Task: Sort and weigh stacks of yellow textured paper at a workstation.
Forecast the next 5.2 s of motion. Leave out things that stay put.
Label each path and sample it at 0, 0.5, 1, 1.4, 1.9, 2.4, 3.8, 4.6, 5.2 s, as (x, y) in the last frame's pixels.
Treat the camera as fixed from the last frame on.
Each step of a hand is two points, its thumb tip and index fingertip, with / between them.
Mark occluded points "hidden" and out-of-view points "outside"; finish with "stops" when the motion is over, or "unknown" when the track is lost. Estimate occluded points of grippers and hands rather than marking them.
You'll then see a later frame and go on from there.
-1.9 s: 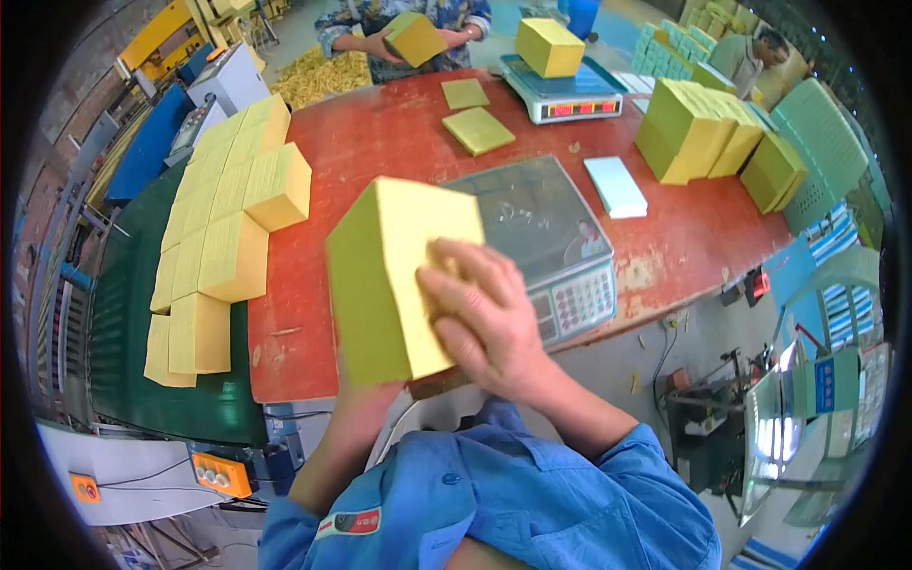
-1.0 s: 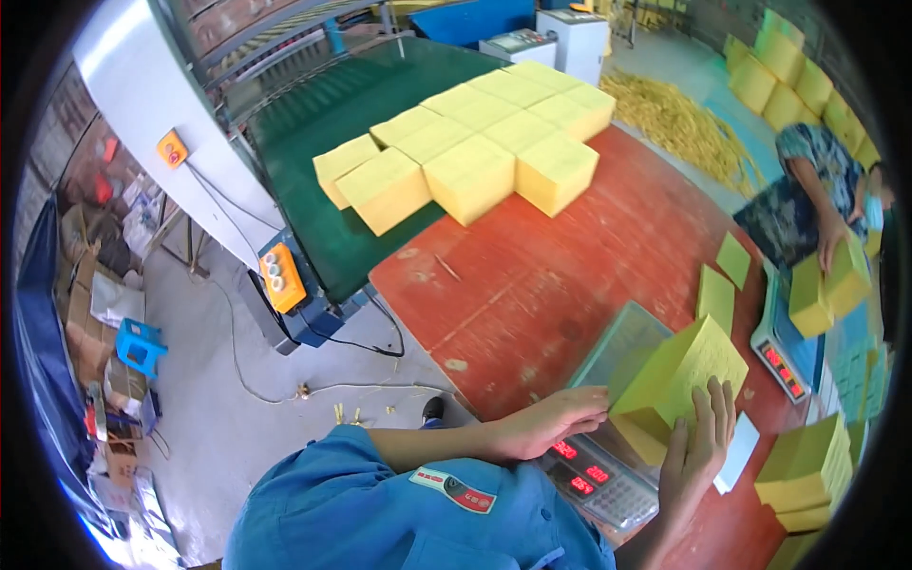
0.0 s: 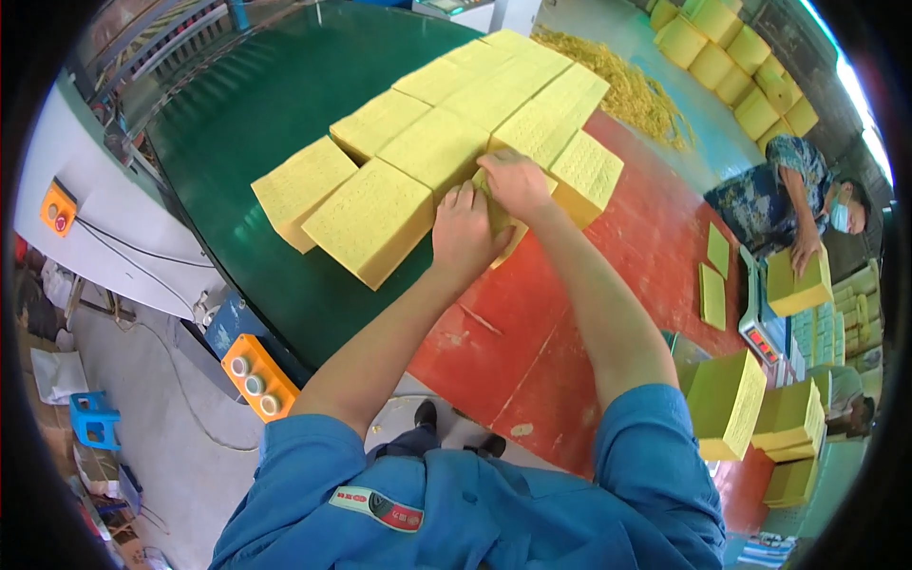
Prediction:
stack of yellow paper: (725, 405) (725, 405) (725, 405) (725, 405) (725, 405) (725, 405) (689, 420) (705, 397) (705, 397)
stack of yellow paper: (506, 207) (566, 376) (543, 421) (535, 444) (502, 441) (775, 411) (759, 384) (763, 377) (763, 377)
left hand: (506, 227)/(483, 191) (532, 371)/(576, 336) (490, 437)/(482, 417) (497, 459)/(500, 429) (462, 462)/(477, 439) (766, 407)/(750, 383) (732, 375)/(727, 360) (720, 417)/(713, 386) (638, 512)/(644, 507)
right hand: (488, 169)/(485, 164) (590, 337)/(596, 336) (577, 421)/(585, 419) (583, 464)/(584, 446) (537, 469)/(528, 450) (762, 457)/(752, 428) (761, 413)/(748, 385) (751, 443)/(745, 419) (678, 541)/(682, 531)

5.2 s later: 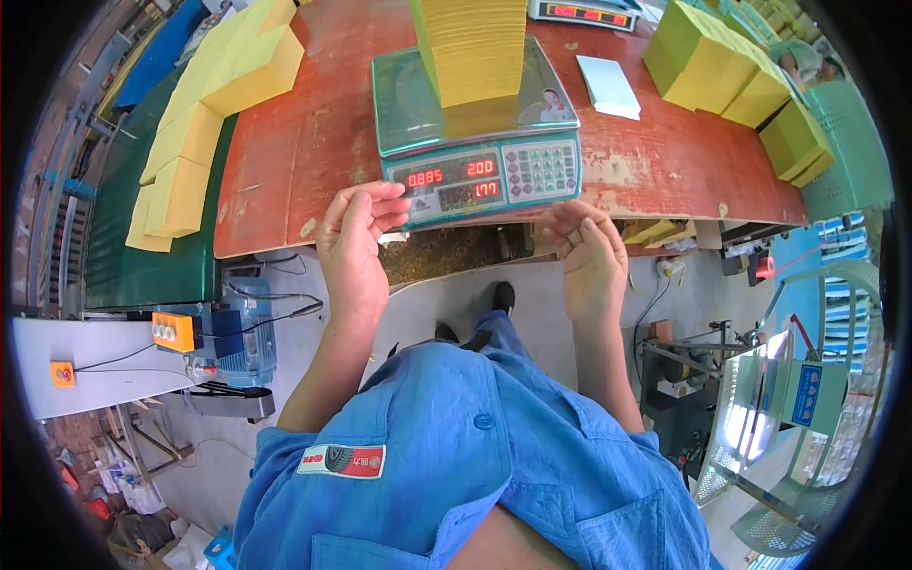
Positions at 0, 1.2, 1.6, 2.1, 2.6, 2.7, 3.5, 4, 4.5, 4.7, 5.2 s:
stack of yellow paper: (271, 64) (271, 64) (271, 64) (271, 64) (271, 64) (278, 65) (328, 195) (334, 241) (394, 237) (585, 187) (630, 139)
left hand: (360, 195)/(383, 188) (648, 117)/(647, 117) (490, 121)/(500, 121) (300, 129)/(315, 130) (265, 46)/(263, 43) (276, 43)/(274, 38) (319, 183)/(314, 151) (310, 280)/(311, 254) (347, 275)/(352, 239) (547, 189)/(530, 166) (620, 137)/(614, 141)
right hand: (589, 222)/(574, 203) (646, 167)/(634, 158) (594, 131)/(578, 130) (391, 167)/(372, 175) (337, 187)/(323, 192) (336, 190)/(324, 195) (379, 252)/(374, 261) (378, 249)/(371, 248) (475, 253)/(453, 218) (618, 216)/(596, 196) (654, 169)/(643, 164)

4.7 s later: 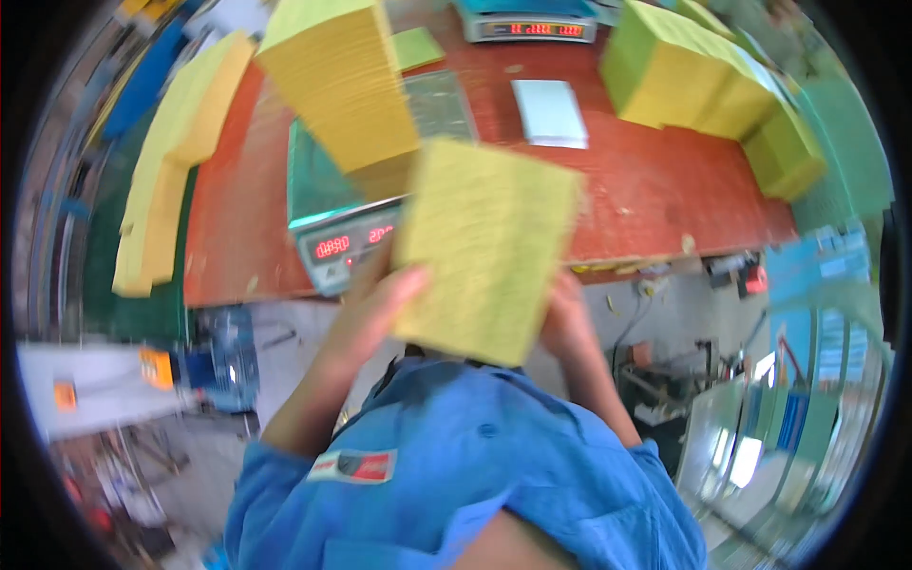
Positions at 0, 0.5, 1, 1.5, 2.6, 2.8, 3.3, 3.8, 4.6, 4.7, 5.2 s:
stack of yellow paper: (487, 252) (569, 176) (549, 196) stops
thin bunch of yellow sheets: hidden hidden (587, 159) (602, 160) outside outside outside stops
left hand: (420, 272)/(424, 236) (547, 181)/(549, 182) (565, 226)/(572, 206) (568, 214)/(571, 210) outside/(277, 7) outside/(280, 21) (296, 11)/(288, 32) (273, 28)/(270, 56) (218, 238)/(248, 271) (219, 241)/(251, 274) (212, 122)/(242, 121)
right hand: (530, 280)/(512, 254) (602, 206)/(591, 200) (612, 236)/(601, 228) (621, 242)/(608, 235) outside outside outside outside (495, 151)/(477, 144) (495, 153)/(477, 147) (450, 84)/(439, 78)

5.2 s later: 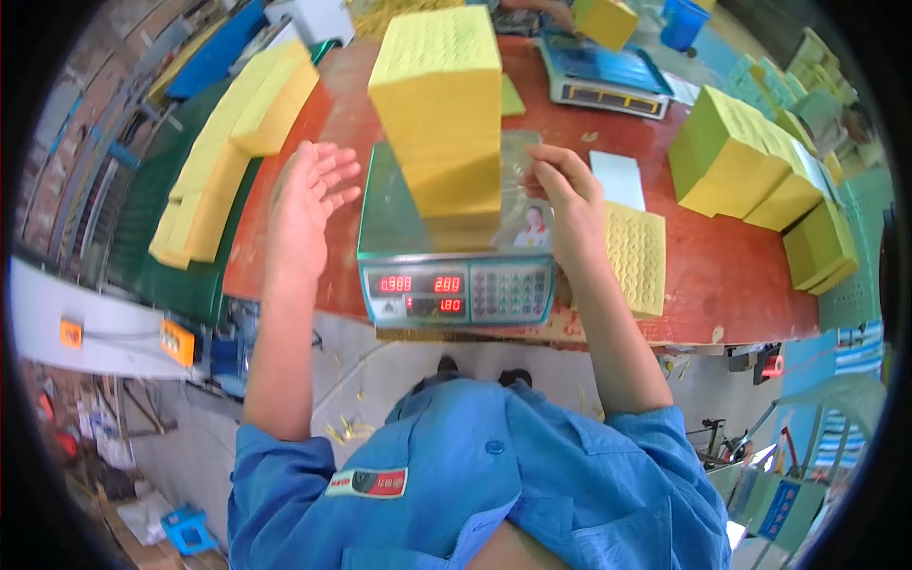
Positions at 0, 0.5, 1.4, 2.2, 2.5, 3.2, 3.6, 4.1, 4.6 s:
stack of yellow paper: (453, 185) (439, 218) (485, 279) (748, 290) (760, 288) (785, 279) (795, 262) (791, 253) (791, 253)
stack of yellow paper: (439, 85) (434, 113) (435, 179) (768, 242) (797, 246) (820, 248) (824, 235) (819, 228) (819, 228)
thin bunch of yellow sheets: (436, 43) (433, 73) (416, 132) (779, 235) (807, 240) (826, 242) (828, 226) hidden hidden
left hand: (301, 142)/(330, 146) (396, 67)/(417, 83) (361, 127)/(403, 136) (755, 221)/(750, 224) (800, 230)/(784, 205) (787, 262)/(815, 258) (795, 246)/(824, 238) (790, 307)/(818, 292) (449, 352)/(438, 327)
right hand: (542, 161)/(531, 150) (505, 125)/(488, 127) (515, 289)/(500, 276) (764, 285)/(748, 279) (775, 297)/(770, 291) (753, 295)/(756, 290) (771, 282)/(772, 278) (765, 292)/(763, 287) (566, 330)/(557, 334)

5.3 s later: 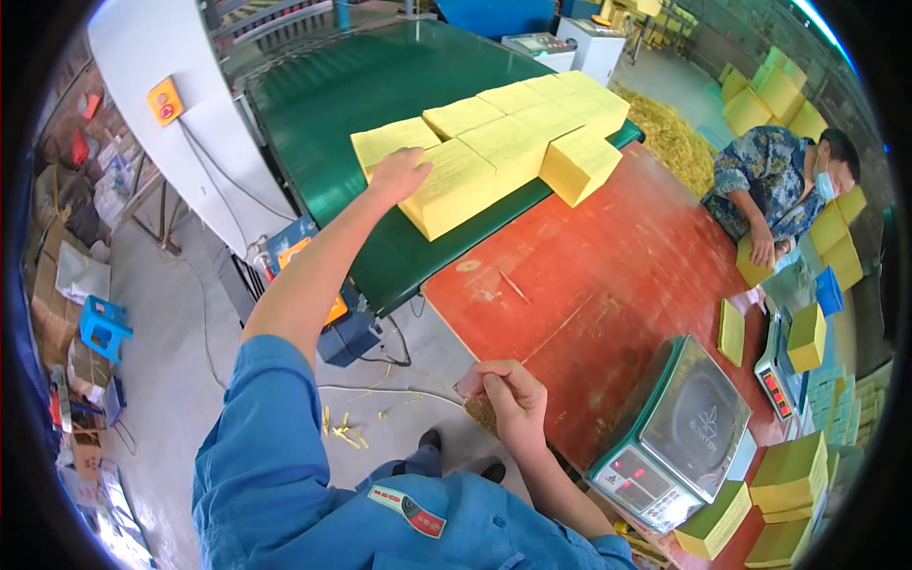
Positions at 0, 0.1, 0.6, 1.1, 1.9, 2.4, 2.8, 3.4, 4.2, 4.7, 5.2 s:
stack of yellow paper: (447, 188) (444, 189) (485, 279) (670, 451) (736, 428) (726, 426) stops
stack of yellow paper: (580, 165) (580, 165) (580, 165) (580, 165) (580, 165) (580, 165) (577, 167) (598, 200) (559, 369) (574, 384) (522, 386)
left hand: (430, 169)/(421, 158) (437, 170)/(426, 157) (474, 275)/(477, 259) (614, 406)/(610, 390) (675, 428)/(674, 422) (504, 161)/(501, 156) (556, 174)/(541, 178) (581, 182)/(568, 197) (558, 364)/(576, 338) (480, 391)/(474, 386) (480, 377)/(499, 370)
right hand: (489, 378)/(478, 371) (491, 351)/(479, 345) (486, 378)/(471, 370) (665, 503)/(658, 463) (738, 447)/(748, 428) (647, 325)/(654, 297) (596, 142)/(614, 133) (620, 191)/(622, 199) (590, 387)/(608, 373) (620, 359)/(630, 337) (541, 409)/(560, 399)

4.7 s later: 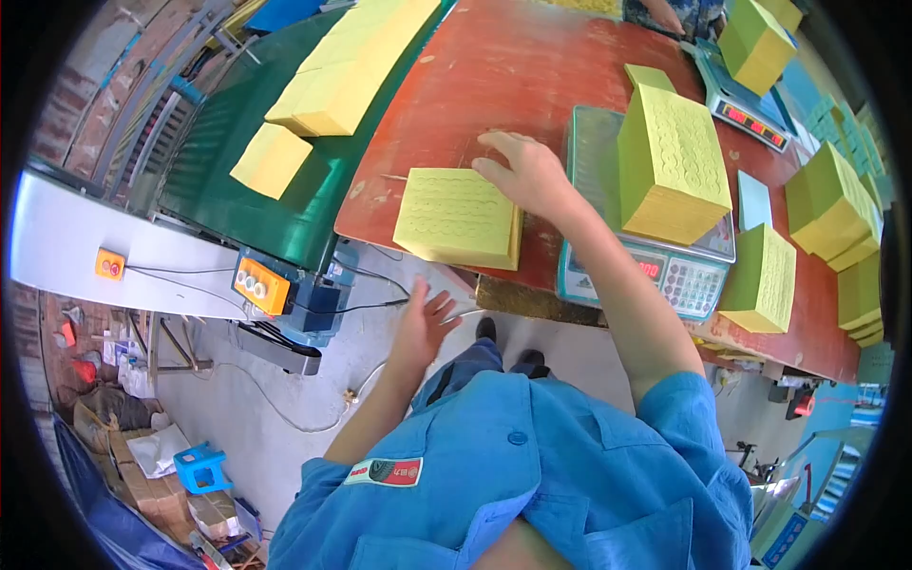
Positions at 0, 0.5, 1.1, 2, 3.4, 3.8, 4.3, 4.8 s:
stack of yellow paper: (459, 218) (434, 251) (475, 199) (690, 105) (690, 121) stops
left hand: (408, 278)/(422, 280) (391, 266)/(415, 252) (390, 201)/(429, 185) (685, 59)/(657, 74) (559, 105)/(568, 104) (423, 260)/(436, 269) (425, 257)/(438, 266) (562, 282)/(570, 290)
right hand: (478, 170)/(486, 148) (456, 258)/(478, 241) (546, 224)/(538, 212) (713, 123)/(691, 123) (736, 173)/(713, 150) (679, 349)/(663, 333) (637, 358)/(628, 344) (642, 337)/(631, 326)

